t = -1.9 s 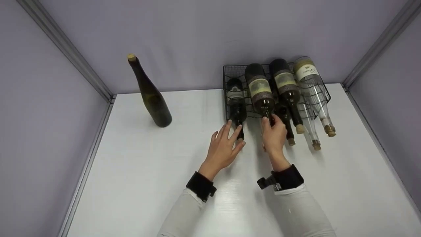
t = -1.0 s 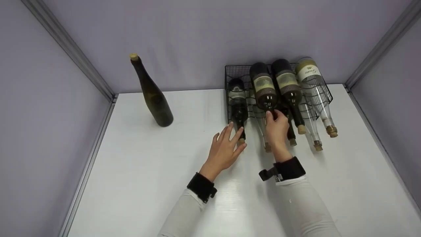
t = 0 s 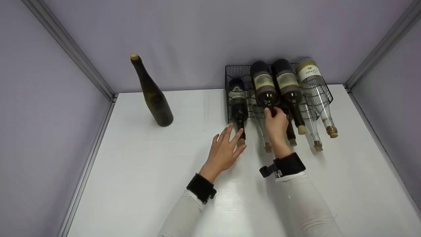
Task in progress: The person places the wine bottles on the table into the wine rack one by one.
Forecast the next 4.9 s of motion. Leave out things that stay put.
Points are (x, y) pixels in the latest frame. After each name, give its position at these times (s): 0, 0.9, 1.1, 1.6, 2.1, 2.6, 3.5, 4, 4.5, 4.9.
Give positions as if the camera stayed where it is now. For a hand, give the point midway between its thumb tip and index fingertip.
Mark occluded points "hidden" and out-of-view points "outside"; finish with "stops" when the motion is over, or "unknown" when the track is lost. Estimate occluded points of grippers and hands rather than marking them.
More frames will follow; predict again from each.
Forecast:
left hand: (244, 136) (238, 136) (234, 135) (223, 132) (205, 126) (179, 118) (155, 102) (152, 96) (154, 96) (155, 98)
right hand: (269, 107) (267, 111) (265, 111) (254, 113) (235, 121) (223, 129) (214, 132) stops

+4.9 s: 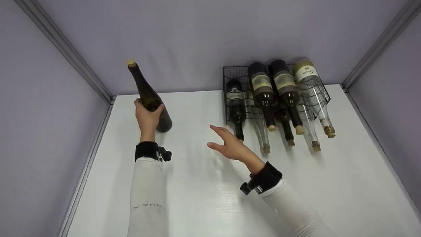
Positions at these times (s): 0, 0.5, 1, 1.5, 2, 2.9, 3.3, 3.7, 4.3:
tall tapered green wine bottle with white label: (151, 100) (154, 104) (167, 109) (179, 116) (185, 122) (192, 126) (192, 124) (194, 123) (198, 119)
left hand: (153, 100) (156, 102) (170, 107) (182, 115) (188, 120) (199, 127) stops
right hand: (210, 133) (211, 133) (211, 131) (210, 130) (213, 128) (213, 142) (216, 141) stops

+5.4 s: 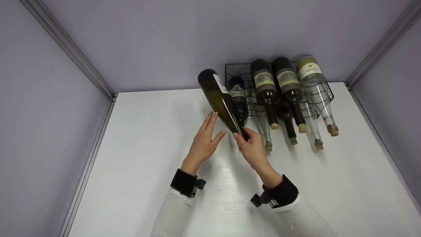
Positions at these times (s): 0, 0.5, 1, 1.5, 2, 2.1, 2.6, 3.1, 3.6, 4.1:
tall tapered green wine bottle with white label: (221, 101) (231, 96) (239, 92) stops
left hand: (222, 120) (229, 121) (231, 122) (231, 124) (231, 127) stops
right hand: (236, 130) (240, 125) (245, 121) (245, 118) stops

